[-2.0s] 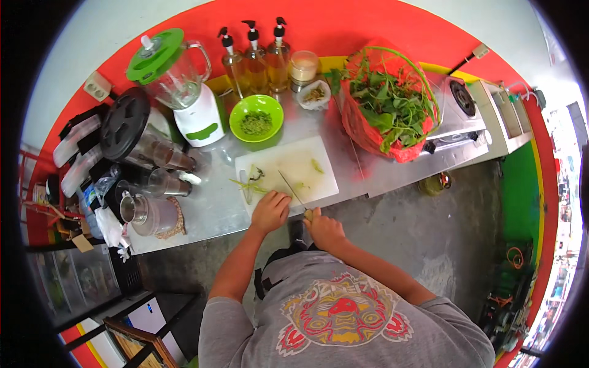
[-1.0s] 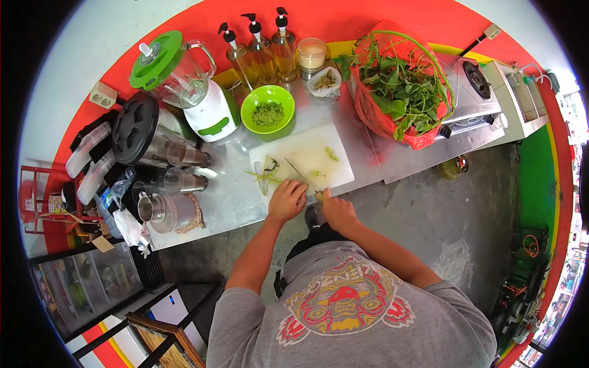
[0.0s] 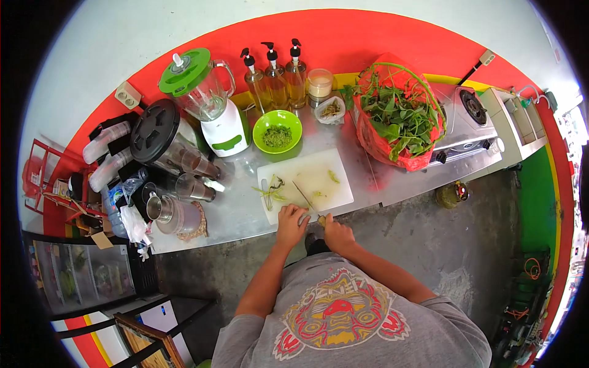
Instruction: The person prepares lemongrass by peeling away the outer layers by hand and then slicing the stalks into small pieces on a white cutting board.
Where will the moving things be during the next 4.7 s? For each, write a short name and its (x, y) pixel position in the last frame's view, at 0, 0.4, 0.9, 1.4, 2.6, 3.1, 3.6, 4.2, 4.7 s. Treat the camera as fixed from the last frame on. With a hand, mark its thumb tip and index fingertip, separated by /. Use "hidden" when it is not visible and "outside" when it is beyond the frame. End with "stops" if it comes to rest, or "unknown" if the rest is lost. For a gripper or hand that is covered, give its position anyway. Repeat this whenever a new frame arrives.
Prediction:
kitchen knife with wooden handle: (310, 204) (312, 205) (311, 203) (308, 202) (310, 205) (307, 205) (308, 207) (336, 184) (324, 196)
left hand: (309, 219)/(306, 212) (312, 219)/(308, 211) (306, 210)/(305, 210) (307, 212)/(305, 211) (307, 210)/(305, 209) (305, 210)/(304, 208) (312, 226)/(312, 219) (315, 211)/(313, 209) (288, 191)/(288, 185)
right hand: (328, 231)/(331, 218) (328, 231)/(333, 219) (327, 231)/(331, 219) (326, 230)/(330, 217) (326, 232)/(330, 220) (323, 234)/(328, 222) (325, 235)/(329, 221) (344, 215)/(352, 202) (338, 224)/(342, 212)

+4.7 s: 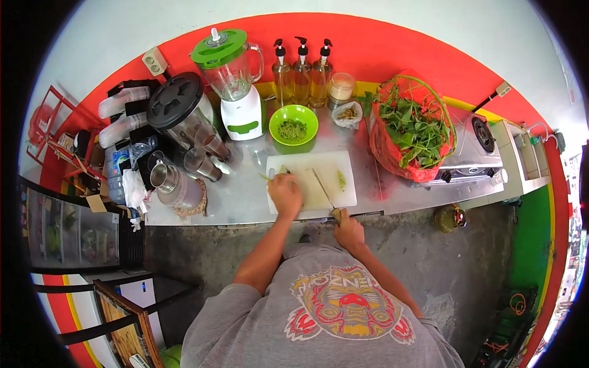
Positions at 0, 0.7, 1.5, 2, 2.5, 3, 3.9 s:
kitchen knife with wooden handle: (328, 196) (316, 210) (344, 199) (342, 196) (353, 198) (326, 202) (332, 203)
short lemongrass piece: hidden hidden hidden hidden hidden (258, 185) (270, 200)
left hand: (293, 185)/(295, 179) (272, 193)/(270, 191) (277, 214)/(268, 196) (278, 212)/(266, 199) (267, 201)/(262, 194) (264, 182)/(265, 183) (277, 208)/(277, 202)
right hand: (337, 226)/(343, 215) (325, 232)/(333, 224) (346, 218)/(354, 217) (344, 216)/(351, 215) (352, 220)/(359, 222) (333, 224)/(340, 222) (337, 226)/(343, 223)

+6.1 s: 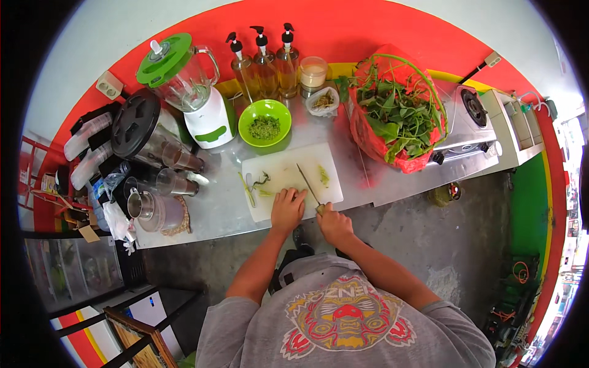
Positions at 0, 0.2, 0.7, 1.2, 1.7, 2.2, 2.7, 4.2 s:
right hand: (318, 219)/(330, 213) (320, 224)/(331, 216) (325, 219)/(330, 205) (325, 218)/(329, 208) (328, 222)/(331, 210) (328, 225)/(330, 213) (327, 223)/(329, 209) (325, 231)/(327, 214)

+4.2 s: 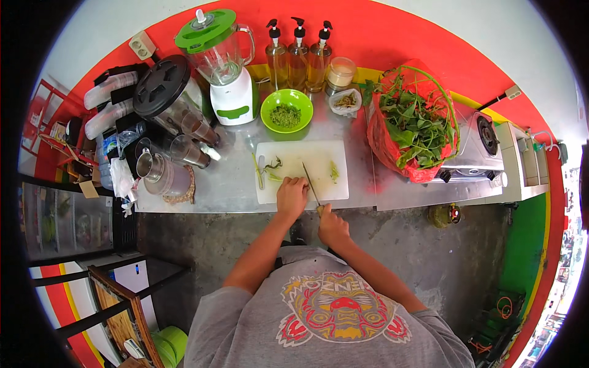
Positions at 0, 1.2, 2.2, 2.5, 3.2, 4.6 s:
left hand: (306, 186)/(305, 186) (303, 186)/(303, 186) (301, 188)/(302, 187) (300, 188)/(300, 187) (301, 189)/(300, 188) (296, 193)/(297, 193)

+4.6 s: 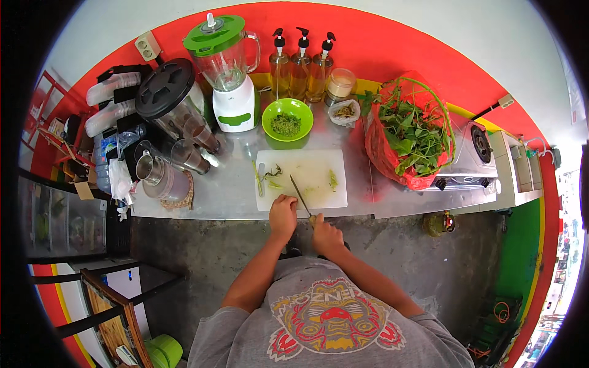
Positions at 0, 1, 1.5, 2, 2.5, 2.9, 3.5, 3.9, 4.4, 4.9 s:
kitchen knife with wooden handle: (304, 201) (301, 203) (325, 194) (321, 198) (326, 195) (338, 194) (334, 204) (327, 202) (326, 197) (304, 189)
short lemongrass piece: hidden hidden hidden hidden hidden hidden (300, 196) (293, 184) (271, 198) (273, 202)
left hand: (295, 202)/(295, 202) (293, 201)/(291, 202) (278, 208)/(277, 208) (262, 219)/(261, 218) (254, 219)/(255, 213) (269, 215)/(265, 212) (301, 198)/(299, 196) (292, 188)/(296, 186) (271, 201)/(274, 195) (275, 203)/(277, 200)
right hand: (317, 234)/(322, 218) (318, 233)/(322, 222) (331, 227)/(338, 212) (326, 230)/(333, 217) (335, 220)/(341, 211) (341, 222)/(348, 214) (336, 233)/(345, 221) (332, 230)/(339, 222) (326, 224)/(335, 217) (304, 215)/(315, 213)

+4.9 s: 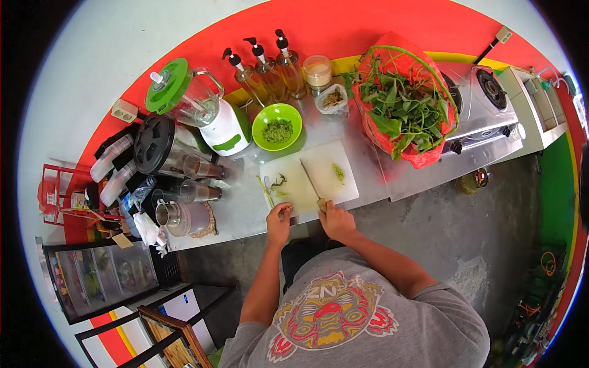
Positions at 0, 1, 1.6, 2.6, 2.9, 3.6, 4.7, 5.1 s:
kitchen knife with wooden handle: (314, 187) (328, 186) (328, 185) (331, 191) (329, 187) (327, 187) stops
short lemongrass piece: (288, 208) (321, 186) (322, 186) (321, 187) (318, 188) (316, 186) (314, 185) (316, 191)
left hand: (290, 208)/(291, 204) (320, 190)/(322, 187) (318, 189)/(323, 187) (317, 200)/(320, 192) (315, 204)/(318, 191) (315, 204)/(318, 193) (313, 189)/(314, 186) (312, 194)/(317, 190)
right hand: (320, 213)/(331, 207) (335, 217)/(346, 208) (337, 219)/(346, 208) (343, 224)/(350, 211) (341, 222)/(349, 209) (340, 220)/(347, 210) (338, 218)/(342, 205) (342, 220)/(344, 206)

